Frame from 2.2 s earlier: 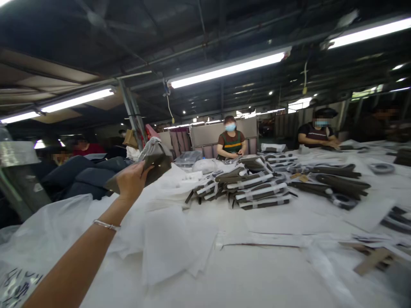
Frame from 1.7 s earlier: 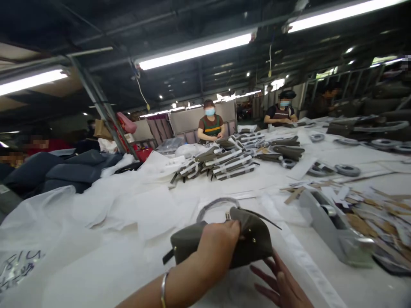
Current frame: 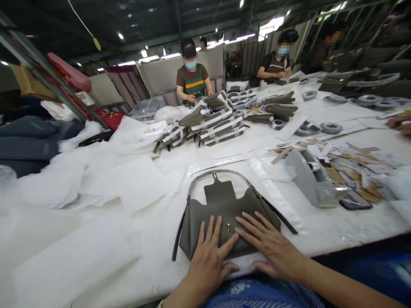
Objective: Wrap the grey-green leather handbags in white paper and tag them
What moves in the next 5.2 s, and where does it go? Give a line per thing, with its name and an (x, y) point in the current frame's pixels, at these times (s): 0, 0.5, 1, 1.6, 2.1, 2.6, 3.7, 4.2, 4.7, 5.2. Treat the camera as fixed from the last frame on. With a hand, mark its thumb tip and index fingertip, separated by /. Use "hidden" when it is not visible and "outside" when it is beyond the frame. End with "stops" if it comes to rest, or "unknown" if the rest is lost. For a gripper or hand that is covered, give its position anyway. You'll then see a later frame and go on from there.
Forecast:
white wrapping paper sheet: (141, 184) (141, 184) (141, 184) (134, 158) (213, 219) (220, 227) (227, 224) stops
left hand: (232, 270)/(238, 235) (238, 270)/(236, 237) (236, 261)/(234, 236) (235, 260)/(233, 235) (234, 262)/(234, 237) (232, 261)/(230, 239) (229, 236)/(225, 214) (229, 237)/(224, 214) (230, 238)/(226, 218) unknown
right hand: (253, 268)/(237, 232) (233, 227)/(223, 222) (159, 182)/(163, 173) (165, 156)/(164, 155) (251, 239)/(244, 234) (232, 243)/(217, 221) (237, 246)/(223, 220) (239, 245)/(227, 229) (240, 243)/(227, 229) (239, 241)/(227, 230)

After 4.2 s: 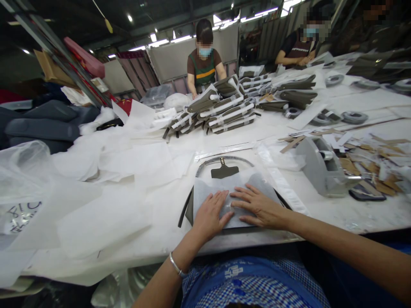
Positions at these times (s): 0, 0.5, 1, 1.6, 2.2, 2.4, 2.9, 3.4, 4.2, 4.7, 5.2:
white wrapping paper sheet: (232, 201) (232, 201) (232, 200) (232, 201) (232, 199) (231, 194) (229, 193) (230, 197) (239, 204) stops
right hand: (241, 220)/(231, 207) (242, 219)/(231, 207) (242, 217)/(230, 207) (242, 219)/(230, 203) (244, 218)/(235, 202) (247, 199)/(237, 193) (238, 186)/(241, 186) (236, 186)/(242, 188) (235, 186)/(242, 187) (220, 163)/(222, 161) (237, 200)/(224, 199)

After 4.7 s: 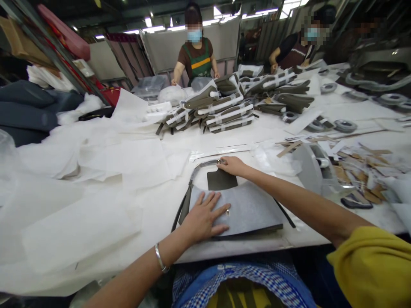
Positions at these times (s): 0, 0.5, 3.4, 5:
flat white foam pad: hidden hidden (338, 221) (251, 214)
left hand: (228, 230)/(231, 206) (227, 230)/(227, 207) (225, 238)/(237, 227) unknown
right hand: (218, 165)/(219, 164) (236, 207)/(222, 206) (324, 231)/(304, 210) (266, 248)/(255, 234)

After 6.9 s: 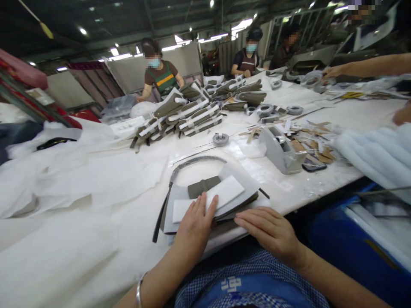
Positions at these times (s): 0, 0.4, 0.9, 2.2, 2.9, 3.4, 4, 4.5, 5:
grey-green leather handbag: (209, 201) (209, 201) (209, 201) (209, 201) (209, 201) (207, 201) (202, 199) (195, 197) (196, 196)
white wrapping paper sheet: (211, 201) (211, 201) (211, 201) (211, 201) (211, 201) (207, 202) (202, 199) (195, 198) (196, 197)
flat white foam pad: (209, 198) (210, 200) (210, 197) (204, 204) (205, 205) (206, 202) (200, 201) (192, 200) (193, 199)
left hand: (205, 219)/(216, 198) (206, 218)/(219, 198) (200, 218)/(218, 197) (207, 217)/(220, 199) (213, 212)/(229, 196) (212, 213)/(228, 196) (217, 211)/(220, 196) (203, 208)/(212, 192) (203, 207)/(211, 192)
right hand: (249, 223)/(234, 216) (246, 202)/(229, 192) (249, 203)/(244, 187) (244, 201)/(229, 195) (298, 174)/(293, 165) (255, 201)/(251, 192) (251, 191)/(244, 186) (264, 176)/(260, 172) (273, 170)/(270, 164)

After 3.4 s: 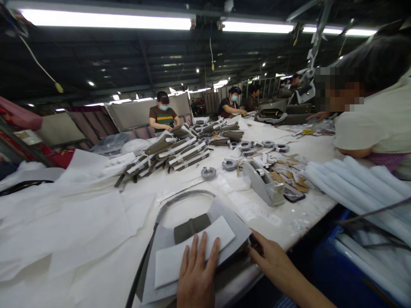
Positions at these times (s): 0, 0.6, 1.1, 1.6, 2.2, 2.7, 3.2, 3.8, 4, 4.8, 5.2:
grey-green leather handbag: (196, 248) (190, 248) (183, 246) (183, 245) (183, 245) (185, 245) (186, 244) (191, 250) (190, 251) (188, 246) (186, 243)
white wrapping paper sheet: (196, 250) (190, 248) (183, 248) (183, 247) (181, 247) (183, 247) (187, 246) (193, 253) (192, 253) (190, 248) (187, 245)
flat white foam pad: (195, 252) (187, 251) (178, 250) (178, 249) (177, 247) (178, 246) (185, 245) (194, 251) (194, 250) (190, 246) (187, 241)
translucent white paper band: hidden (243, 205) (243, 207) (248, 208) (255, 255) (242, 277) (231, 209) (213, 208) (213, 207) (205, 204) (203, 221)
left hand: (201, 266)/(218, 240) (207, 263)/(208, 242) (191, 260)/(199, 238) (191, 259)/(198, 237) (191, 259)/(196, 235) (193, 258)/(197, 235) (194, 258)/(203, 237) (212, 262)/(215, 244) (213, 263)/(215, 246) (202, 260)/(210, 243) (198, 253)/(206, 236)
right hand: (246, 244)/(241, 232) (238, 233)/(232, 227) (251, 212)/(247, 207) (259, 204)/(255, 198) (240, 238)/(236, 216) (216, 261)/(209, 238) (227, 202)/(223, 199) (195, 203)/(197, 200) (193, 199)/(195, 195) (197, 199)/(200, 199) (209, 225)/(200, 225)

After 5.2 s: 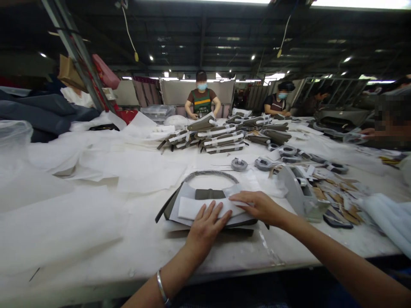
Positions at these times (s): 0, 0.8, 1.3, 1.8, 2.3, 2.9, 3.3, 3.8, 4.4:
translucent white paper band: (232, 198) (237, 204) (239, 214) (239, 210) (241, 218) (255, 254) (250, 259) (252, 268) (240, 214)
left hand: (219, 222)/(230, 212) (228, 230)/(244, 214) (234, 231)/(243, 218) (230, 233)/(243, 217) (227, 232)/(242, 217) (229, 234)/(243, 219) (229, 234)/(243, 220) (231, 235)/(244, 223) (232, 234)/(237, 229)
right hand: (237, 204)/(228, 201) (243, 230)/(231, 213) (229, 197)/(224, 192) (243, 201)/(237, 196) (250, 246)/(246, 244) (259, 268)/(248, 261) (256, 265)/(243, 259) (263, 273)/(246, 264) (246, 212)/(241, 213)

